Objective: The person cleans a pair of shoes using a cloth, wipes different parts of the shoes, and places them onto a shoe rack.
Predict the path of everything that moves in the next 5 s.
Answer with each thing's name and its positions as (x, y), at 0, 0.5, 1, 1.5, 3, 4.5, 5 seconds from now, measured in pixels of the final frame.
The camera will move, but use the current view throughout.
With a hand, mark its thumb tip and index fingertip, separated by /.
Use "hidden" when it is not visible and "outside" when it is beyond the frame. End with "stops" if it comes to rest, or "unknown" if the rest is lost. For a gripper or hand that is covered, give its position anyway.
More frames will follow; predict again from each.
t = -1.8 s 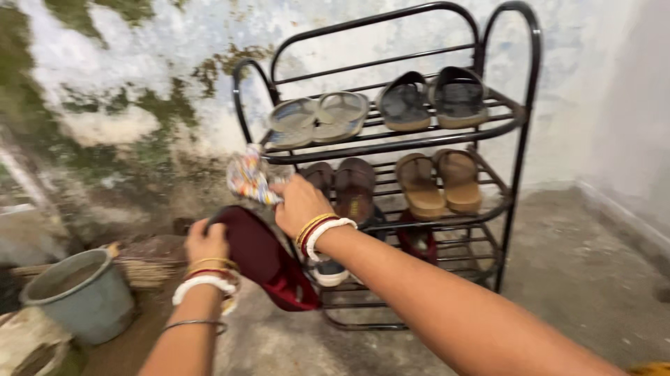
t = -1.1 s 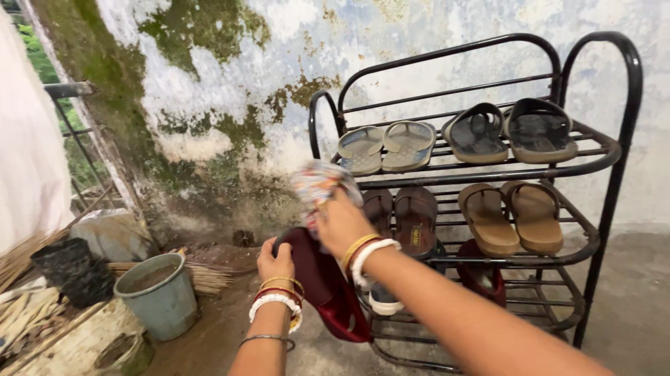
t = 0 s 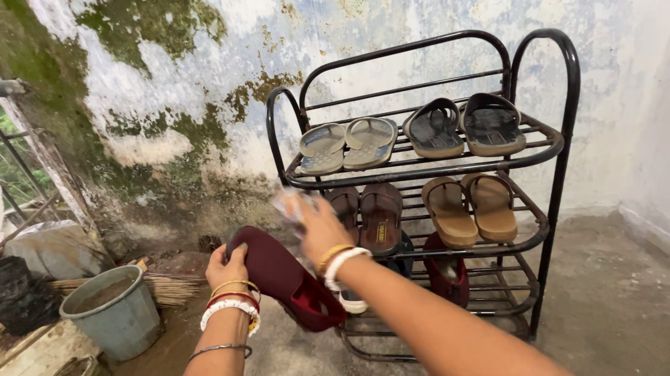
maroon slip-on shoe: (285, 278) (278, 283) (257, 286) (254, 263) (275, 278) (262, 279) (266, 287)
multicolored patterned cloth: (293, 207) (323, 255) (312, 305) (269, 254) (324, 262) hidden (261, 244)
left hand: (240, 245)/(233, 241) (236, 245)/(229, 248) (222, 251)/(215, 256) (237, 244)/(232, 246) (231, 242)/(226, 237) (222, 253)/(221, 252) (232, 256)/(229, 252)
right hand: (305, 233)/(298, 210) (331, 249)/(326, 243) (332, 342)/(332, 334) (282, 296)/(255, 257) (333, 271)/(341, 267) (341, 295)/(346, 288) (295, 271)/(278, 257)

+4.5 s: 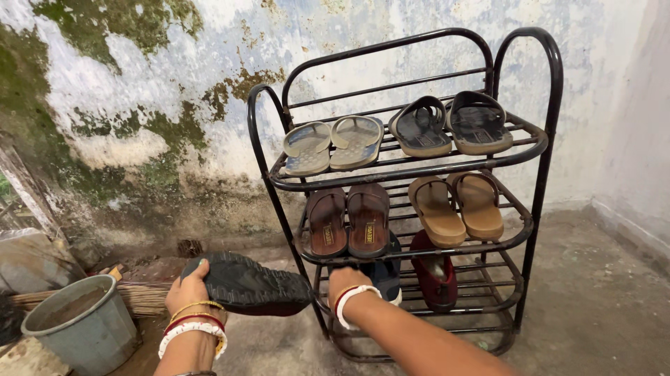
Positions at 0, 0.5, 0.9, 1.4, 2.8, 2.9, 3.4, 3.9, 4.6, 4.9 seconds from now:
maroon slip-on shoe: (249, 286) (253, 294) (245, 292) (253, 296) (235, 288) (244, 289) (273, 304) (249, 284) (248, 291) (216, 281)
multicolored patterned cloth: hidden (247, 250) (246, 234) (302, 251) (254, 272) (258, 267) (287, 255) (294, 295) (318, 309) (231, 228)
left hand: (204, 261)/(203, 260) (216, 263)/(212, 259) (220, 258)/(216, 257) (206, 267)/(191, 281) (212, 266)/(203, 270) (220, 262)/(213, 265) (245, 264)/(241, 251) (199, 261)/(190, 261) (205, 258)/(190, 260) (208, 266)/(189, 279)
right hand: (333, 299)/(337, 292) (284, 277)/(265, 263) (255, 266)/(232, 232) (298, 272)/(291, 248) (259, 312)/(246, 273) (264, 300)/(251, 272) (282, 259)/(280, 239) (302, 299)/(290, 271) (326, 304)/(326, 288) (234, 263)/(215, 221)

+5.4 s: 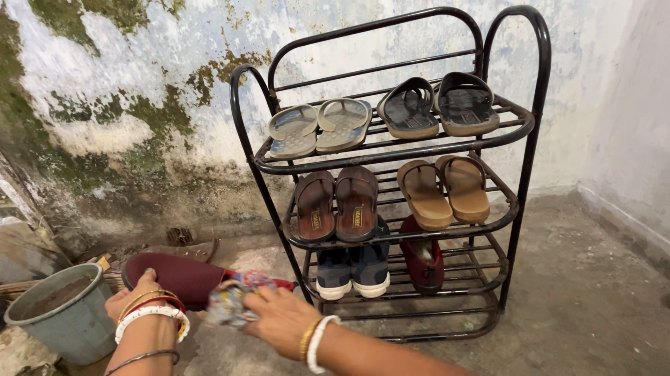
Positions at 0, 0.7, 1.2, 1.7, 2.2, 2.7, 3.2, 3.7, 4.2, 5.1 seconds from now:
maroon slip-on shoe: (197, 284) (234, 283) (273, 296) (259, 281) (268, 276) (268, 268) (288, 250) (314, 238) (314, 234) (320, 275)
multicolored patterned cloth: (237, 299) (228, 246) (246, 229) (288, 247) (304, 250) (303, 254) (308, 221) (331, 209) (338, 218) (279, 177)
left hand: (149, 271)/(131, 289) (210, 259)/(196, 256) (231, 250)/(212, 252) (220, 253)/(205, 252) (229, 244)/(216, 242) (228, 237)/(215, 235) (254, 216)/(242, 213) (284, 196)/(271, 193) (281, 191)/(270, 190) (265, 203)/(258, 196)
right hand: (268, 329)/(241, 329) (248, 291)/(210, 258) (263, 268)/(235, 226) (295, 255)/(283, 222) (315, 258)/(303, 229) (305, 263)/(296, 236) (309, 231)/(306, 199) (342, 224)/(334, 172) (348, 230)/(338, 191) (274, 227)/(261, 165)

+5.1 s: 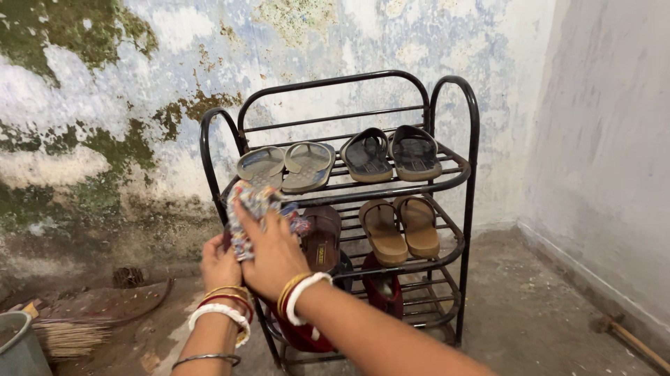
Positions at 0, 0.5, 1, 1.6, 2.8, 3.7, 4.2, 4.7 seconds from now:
maroon slip-on shoe: (291, 308) (237, 277) (239, 269) (234, 266) (205, 298) (350, 317) (422, 332) (390, 339)
multicolored patterned cloth: (256, 214) (271, 251) (284, 271) (277, 261) (281, 350) hidden hidden hidden
left hand: (239, 237)/(231, 231) (190, 248)/(174, 251) (196, 242)/(185, 242) (196, 243)/(181, 241) (153, 265)/(133, 273) (312, 276)/(312, 285) (387, 297)/(375, 305) (363, 298)/(346, 310)
right hand: (250, 262)/(239, 203) (284, 270)/(270, 260) (280, 282)/(282, 262) (272, 284)/(269, 247) (300, 371)/(288, 372) (374, 320)/(374, 299) (447, 332)/(447, 332) (416, 347)/(414, 341)

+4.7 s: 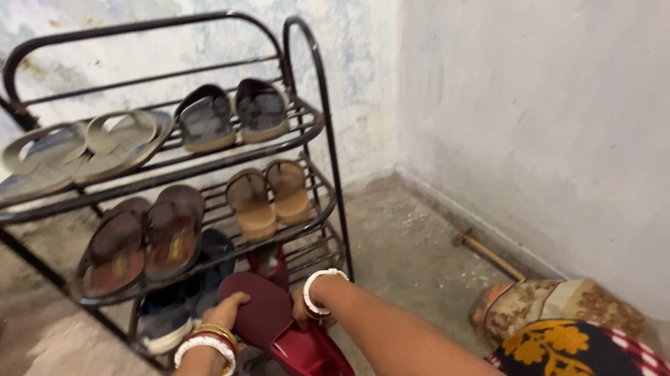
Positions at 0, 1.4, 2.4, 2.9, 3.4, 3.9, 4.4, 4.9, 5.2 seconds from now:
maroon slip-on shoe: (281, 329) outside (35, 349) (51, 327) outside outside (160, 342) (313, 306) (332, 284)
multicolored patterned cloth: hidden (122, 368) (77, 330) outside (117, 330) outside hidden hidden hidden
left hand: (246, 294)/(233, 310) outside outside outside outside outside (103, 306)/(97, 316) (276, 269)/(265, 282) (313, 261)/(298, 264)
right hand: (303, 332)/(305, 324) outside/(122, 366) (54, 338)/(58, 305) (12, 370)/outside (122, 347)/(127, 330) outside/(76, 365) (177, 353)/(181, 306) (328, 299)/(325, 297) (344, 267)/(347, 268)

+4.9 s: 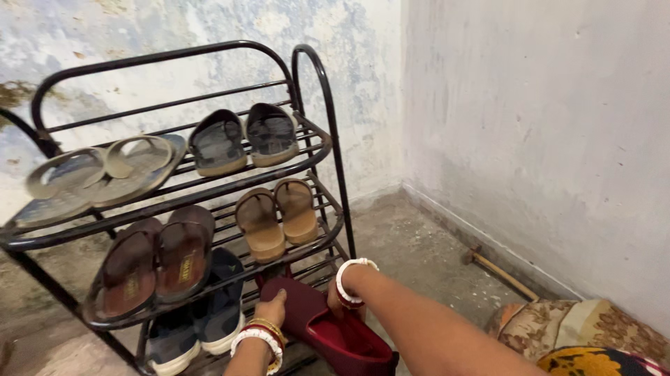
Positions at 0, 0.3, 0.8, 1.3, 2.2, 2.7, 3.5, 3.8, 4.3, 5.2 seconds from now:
maroon slip-on shoe: (322, 324) (341, 301) (326, 288) (319, 285) (311, 262) (306, 266) (308, 261) (309, 259) (310, 265) (305, 260)
left hand: (284, 286)/(273, 299) (322, 277)/(306, 280) (314, 288)/(302, 270) (307, 287)/(300, 282) (300, 295)/(287, 276) (298, 306)/(287, 279) (295, 317)/(288, 281) (295, 318)/(285, 284) (287, 317)/(275, 292) (291, 312)/(272, 275)
right hand: (337, 318)/(335, 315) (354, 283)/(356, 283) (338, 266)/(344, 269) (331, 257)/(336, 254) (301, 286)/(303, 261) (306, 290)/(297, 261) (310, 288)/(302, 263) (309, 291)/(303, 262) (318, 294)/(311, 268) (309, 294)/(299, 258)

